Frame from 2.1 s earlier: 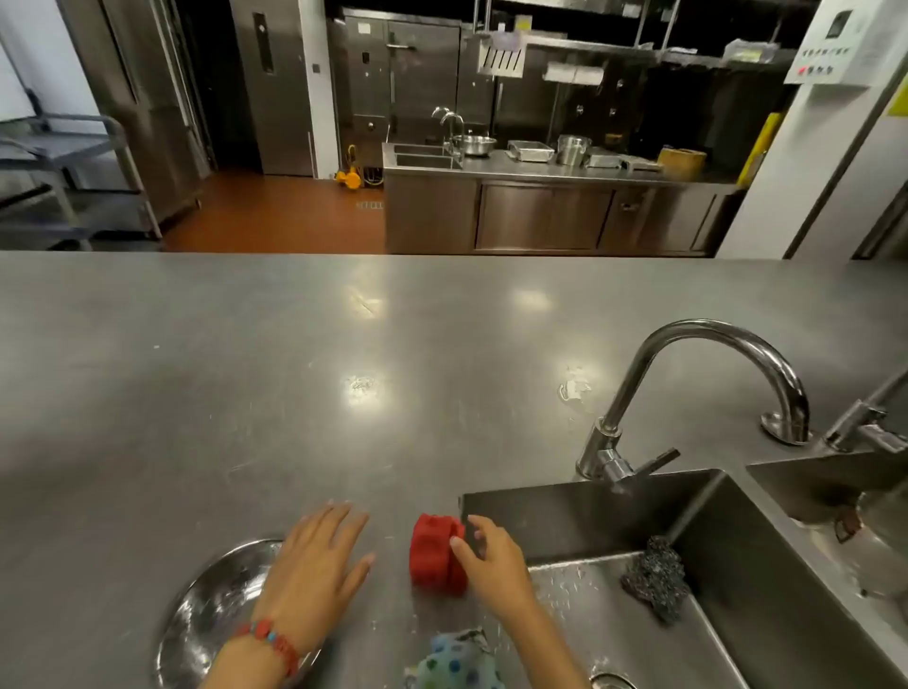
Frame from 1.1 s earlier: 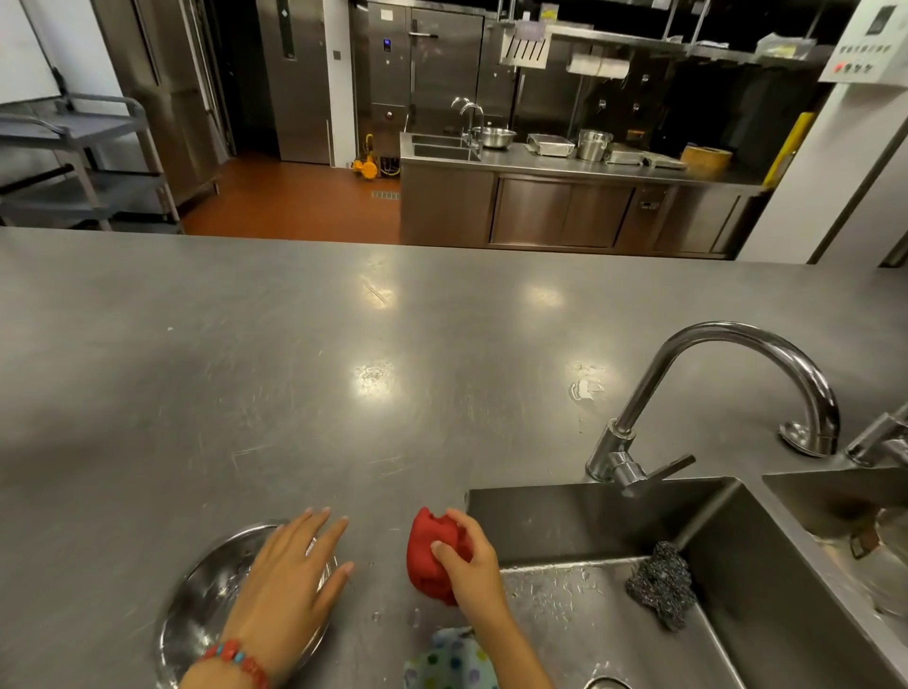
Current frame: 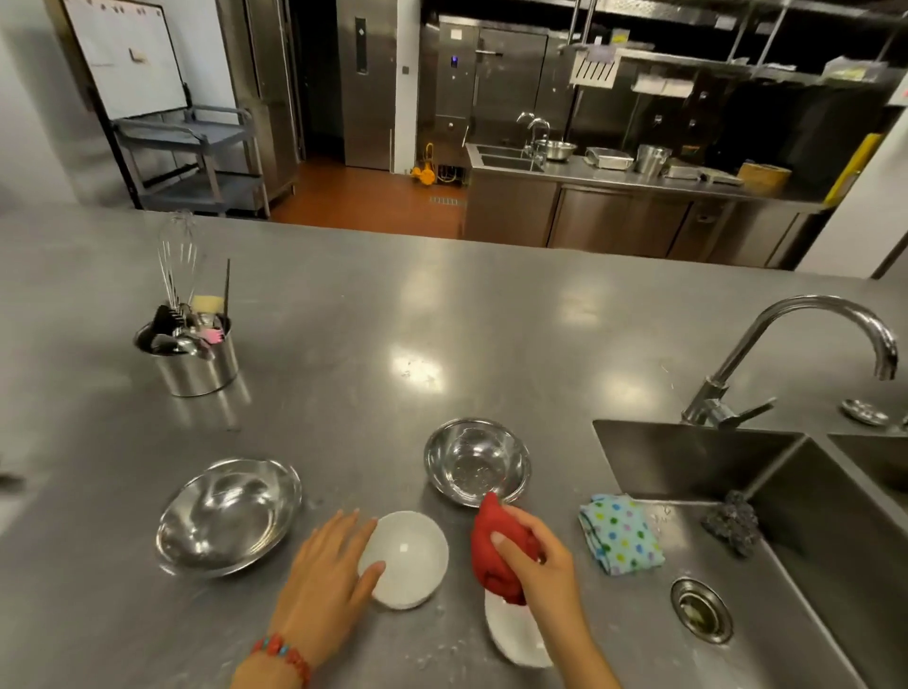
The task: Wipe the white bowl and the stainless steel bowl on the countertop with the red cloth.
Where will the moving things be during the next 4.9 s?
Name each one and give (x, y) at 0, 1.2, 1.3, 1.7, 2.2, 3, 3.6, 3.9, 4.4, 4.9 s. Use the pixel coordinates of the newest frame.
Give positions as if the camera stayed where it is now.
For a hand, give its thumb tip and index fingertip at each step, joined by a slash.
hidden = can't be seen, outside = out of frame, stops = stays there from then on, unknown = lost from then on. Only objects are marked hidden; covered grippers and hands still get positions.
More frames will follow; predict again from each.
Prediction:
red cloth: (501, 548) (445, 563) (444, 560) (412, 558) (391, 583) (389, 579) (392, 595) (450, 586) (483, 611) (552, 591)
white bowl: (404, 560) (398, 559) (398, 559) (396, 585) (402, 578) (414, 578) (391, 579) (384, 580) (387, 580) (378, 576)
left hand: (382, 554)/(372, 516) (371, 578)/(377, 545) (372, 580)/(377, 543) (379, 569)/(390, 545) (369, 557)/(387, 525) (379, 543)/(399, 531) (363, 545)/(377, 529) (349, 553)/(359, 540) (347, 554)/(354, 548) (397, 547)/(398, 531)
right hand: (491, 538)/(497, 509) (443, 552)/(450, 529) (440, 549)/(448, 525) (406, 558)/(409, 523) (395, 582)/(388, 555) (385, 578)/(370, 555) (387, 585)/(380, 558) (448, 574)/(451, 550) (482, 595)/(488, 571) (543, 581)/(551, 557)

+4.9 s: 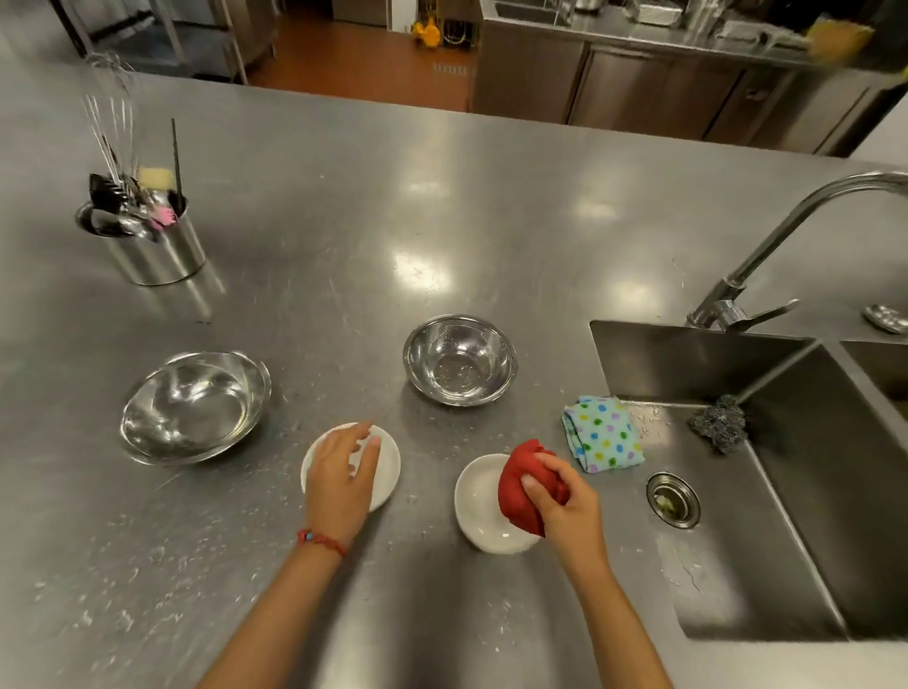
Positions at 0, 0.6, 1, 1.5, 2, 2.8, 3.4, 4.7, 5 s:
red cloth: (526, 487) (549, 488) (542, 488) (479, 515) (496, 477) (496, 522) (563, 495) (497, 377) (466, 355)
left hand: (369, 441)/(372, 426) (475, 503)/(472, 479) (476, 497)/(473, 464) (467, 477)/(484, 455) (468, 460)/(485, 438) (474, 478)/(491, 446) (471, 467)/(478, 454) (400, 355)/(394, 351) (410, 357)/(409, 364)
right hand: (519, 477)/(529, 456) (543, 476)/(553, 453) (532, 480)/(544, 457) (470, 512)/(458, 485) (492, 480)/(499, 450) (490, 503)/(482, 490) (558, 481)/(565, 455) (491, 370)/(497, 352) (462, 350)/(464, 334)

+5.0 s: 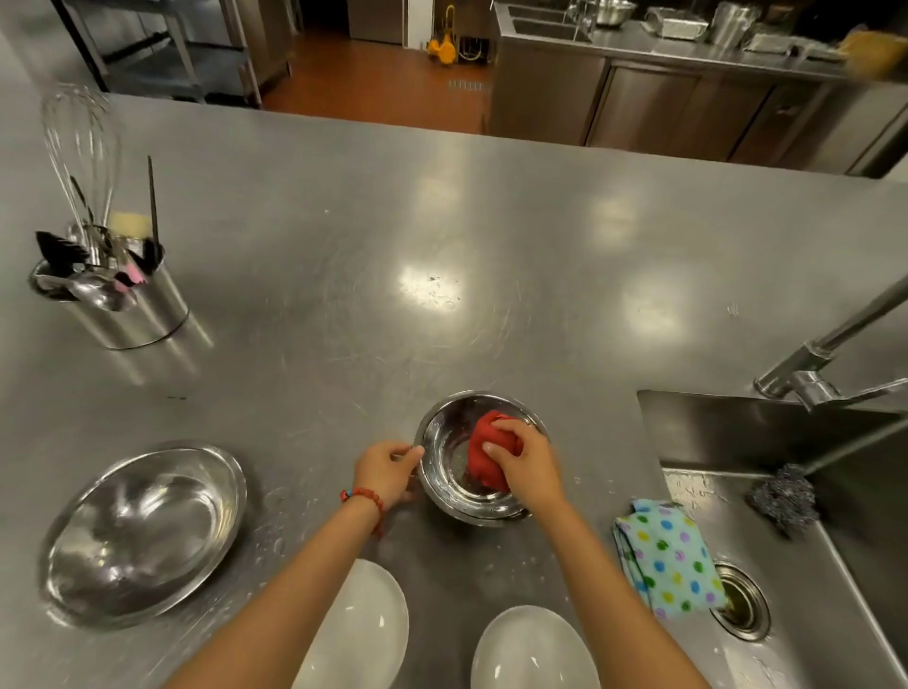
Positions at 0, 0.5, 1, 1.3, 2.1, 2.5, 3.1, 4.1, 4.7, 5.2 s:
red cloth: (491, 450) (448, 466) (486, 459) (445, 455) (465, 434) (461, 441) (462, 459) (473, 476) (458, 498) (491, 512)
small stainless steel bowl: (480, 457) (486, 470) (482, 460) (484, 465) (499, 460) (503, 468) (503, 469) (486, 453) (479, 472) (482, 476)
left hand: (420, 449)/(420, 455) (422, 428)/(423, 453) (416, 420)/(423, 446) (420, 421)/(422, 447) (431, 430)/(439, 456) (435, 435)/(443, 460) (432, 439)/(444, 462) (417, 425)/(428, 462) (414, 434)/(421, 462) (421, 431)/(417, 462)
right hand: (485, 444)/(487, 422) (442, 465)/(436, 448) (482, 455)/(486, 435) (446, 456)/(434, 440) (462, 427)/(475, 414) (458, 437)/(462, 421) (455, 446)/(458, 431) (473, 463)/(470, 451) (449, 489)/(440, 480) (491, 502)/(482, 486)

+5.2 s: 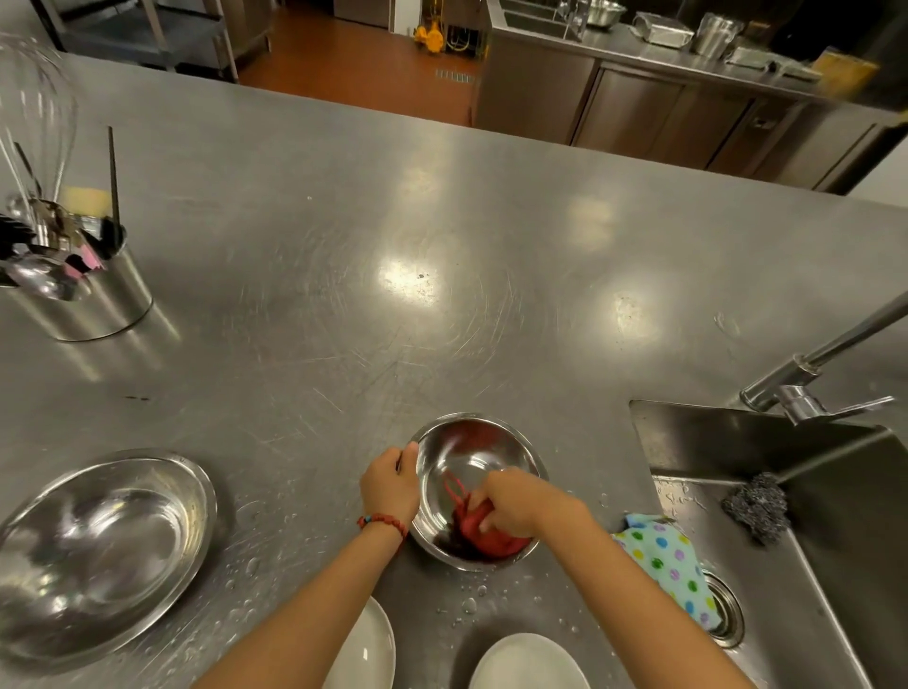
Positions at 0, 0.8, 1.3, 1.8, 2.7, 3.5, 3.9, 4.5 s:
red cloth: (484, 528) (440, 499) (497, 459) (472, 433) (519, 432) (574, 481) (562, 513) (450, 550)
small stainless steel bowl: (475, 490) (479, 507) (489, 506) (500, 512) (507, 503) (509, 492) (504, 489) (513, 485)
left hand: (411, 442)/(407, 476) (419, 446)/(422, 478) (426, 449)/(424, 483) (433, 454)/(436, 486) (459, 434)/(442, 462) (447, 458)/(453, 488) (452, 460)/(443, 489) (336, 527)/(332, 502)
right hand: (485, 518)/(473, 501) (432, 498)/(426, 476) (498, 454)/(501, 434) (470, 431)/(465, 417) (513, 429)/(518, 412) (574, 474)/(585, 462) (567, 501)/(575, 478) (451, 536)/(455, 504)

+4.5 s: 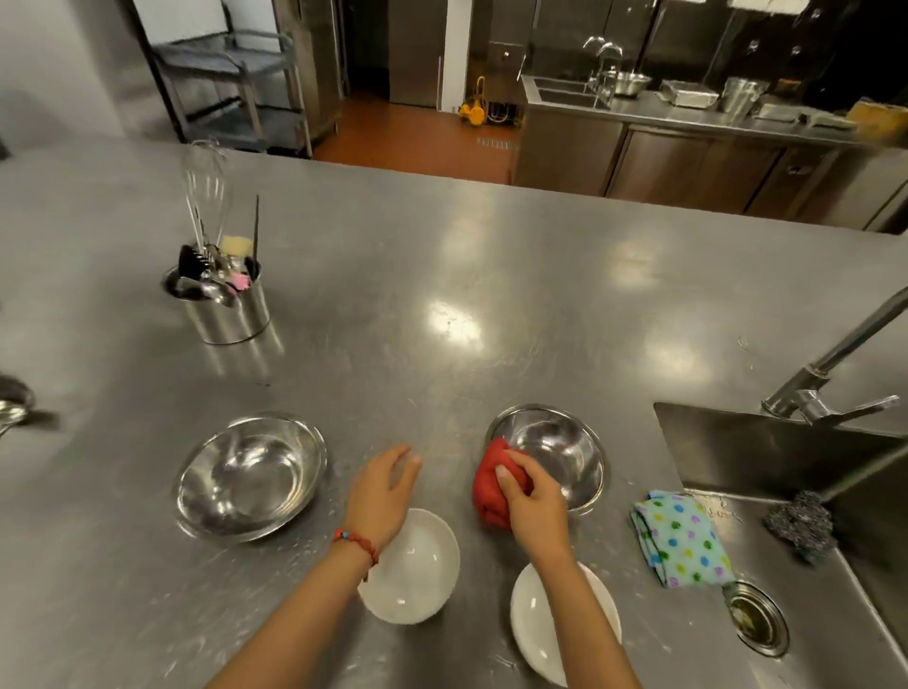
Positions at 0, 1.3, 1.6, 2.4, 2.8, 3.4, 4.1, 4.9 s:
red cloth: (497, 482) (263, 475) (226, 469) (229, 469) (289, 451) (237, 494) (235, 486) (225, 517)
left hand: (414, 458)/(409, 446) (195, 461)/(207, 472) (194, 456)/(188, 479) (196, 464)/(195, 484) (199, 481)/(198, 477) (214, 457)/(204, 477) (202, 476)/(201, 492) (187, 479)/(177, 493)
right hand: (497, 468)/(500, 450) (256, 471)/(269, 455) (221, 463)/(227, 450) (223, 464)/(229, 448) (281, 450)/(296, 433) (233, 486)/(229, 473) (228, 481)/(226, 470) (219, 506)/(210, 500)

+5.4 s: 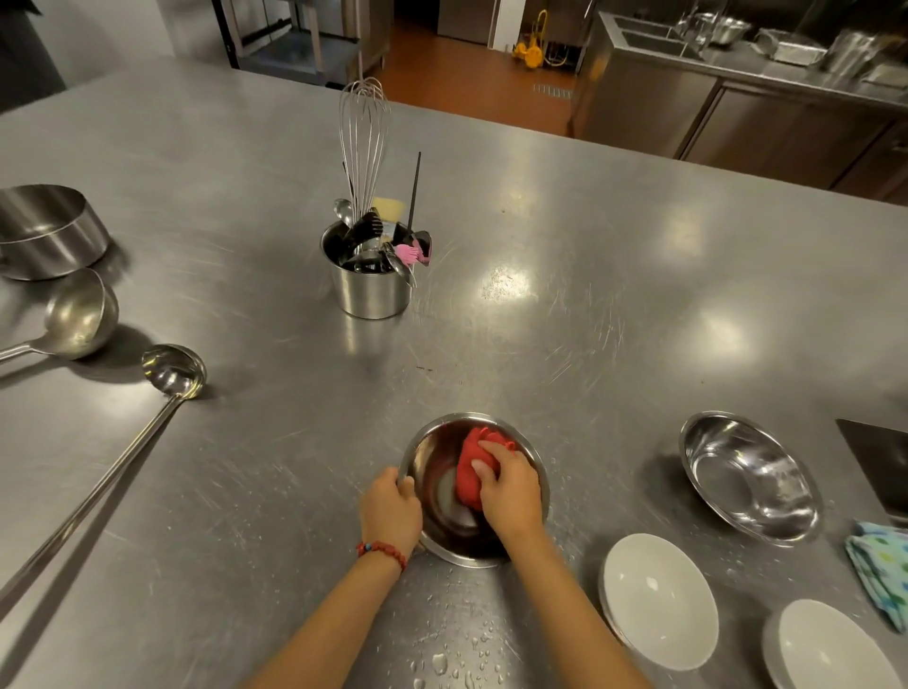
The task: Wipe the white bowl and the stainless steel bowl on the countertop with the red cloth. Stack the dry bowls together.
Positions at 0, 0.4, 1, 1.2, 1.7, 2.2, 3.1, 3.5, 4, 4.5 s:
red cloth: (478, 465) (432, 431) (534, 470) (522, 512) (479, 535) (552, 538) outside (902, 488) (850, 459) outside
large stainless steel bowl: (474, 489) (476, 492) (472, 490) (474, 491) (471, 483) (476, 473) (455, 472) stops
left hand: (401, 477)/(409, 494) (402, 474)/(410, 489) (404, 478)/(409, 498) (402, 485)/(407, 506) (401, 494)/(403, 513) (421, 485)/(418, 495) (780, 540)/(735, 513) (836, 499)/(782, 483) (805, 494)/(761, 475) (791, 546)/(769, 511)
right hand: (478, 456)/(479, 435) (429, 432)/(427, 410) (535, 463)/(534, 446) (520, 503)/(515, 486) (472, 527)/(473, 499) (548, 528)/(555, 501) (867, 545)/(881, 516) (876, 478)/(875, 457) (835, 452)/(831, 433) (865, 537)/(849, 518)

